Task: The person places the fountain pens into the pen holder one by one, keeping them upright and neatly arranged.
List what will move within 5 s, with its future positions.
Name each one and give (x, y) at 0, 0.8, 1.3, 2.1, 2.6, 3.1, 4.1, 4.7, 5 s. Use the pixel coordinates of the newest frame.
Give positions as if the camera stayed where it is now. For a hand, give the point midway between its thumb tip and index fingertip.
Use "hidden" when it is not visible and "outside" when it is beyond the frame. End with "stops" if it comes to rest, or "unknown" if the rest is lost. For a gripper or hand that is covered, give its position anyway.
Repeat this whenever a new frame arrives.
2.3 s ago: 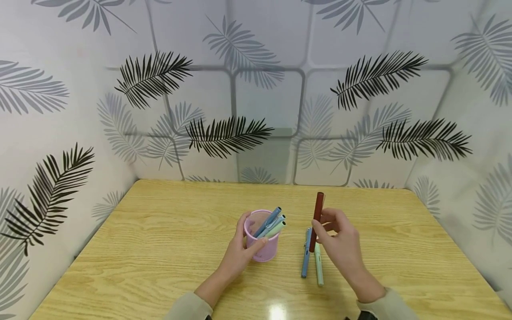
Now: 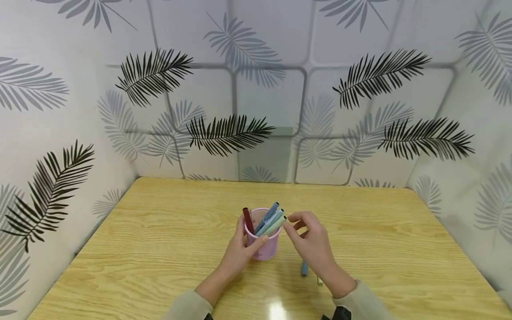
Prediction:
pale green fountain pen: (319, 281) (319, 281) (319, 281) (319, 281) (319, 281) (321, 256) (322, 257) (321, 247) (318, 240)
right hand: (285, 218) (293, 222) (301, 224) (312, 226) (314, 234) (315, 238) (316, 241) (316, 231) (313, 225)

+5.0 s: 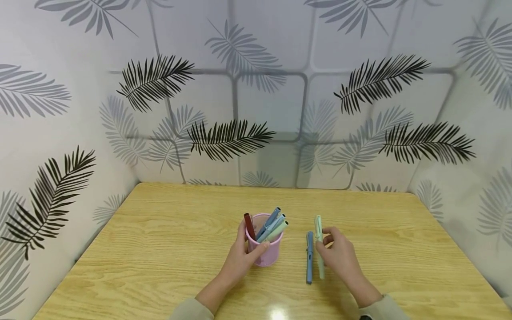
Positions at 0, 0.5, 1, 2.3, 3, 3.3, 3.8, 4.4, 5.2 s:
pale green fountain pen: (320, 246) (318, 240) (309, 231) (284, 216) (276, 233) stops
right hand: (315, 230) (313, 224) (306, 219) (283, 210) (282, 223) (286, 225) (292, 226) (300, 230) (305, 233)

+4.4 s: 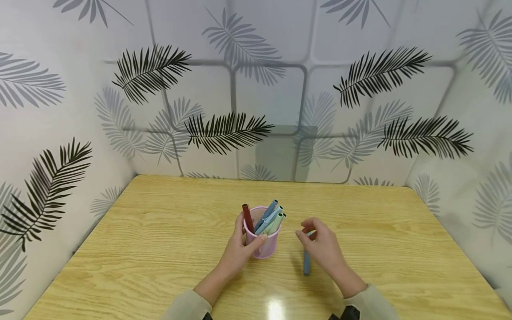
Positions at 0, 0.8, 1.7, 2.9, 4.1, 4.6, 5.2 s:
right hand: (297, 223) (302, 226) (303, 233) (304, 220) (297, 207) (292, 204) (287, 201)

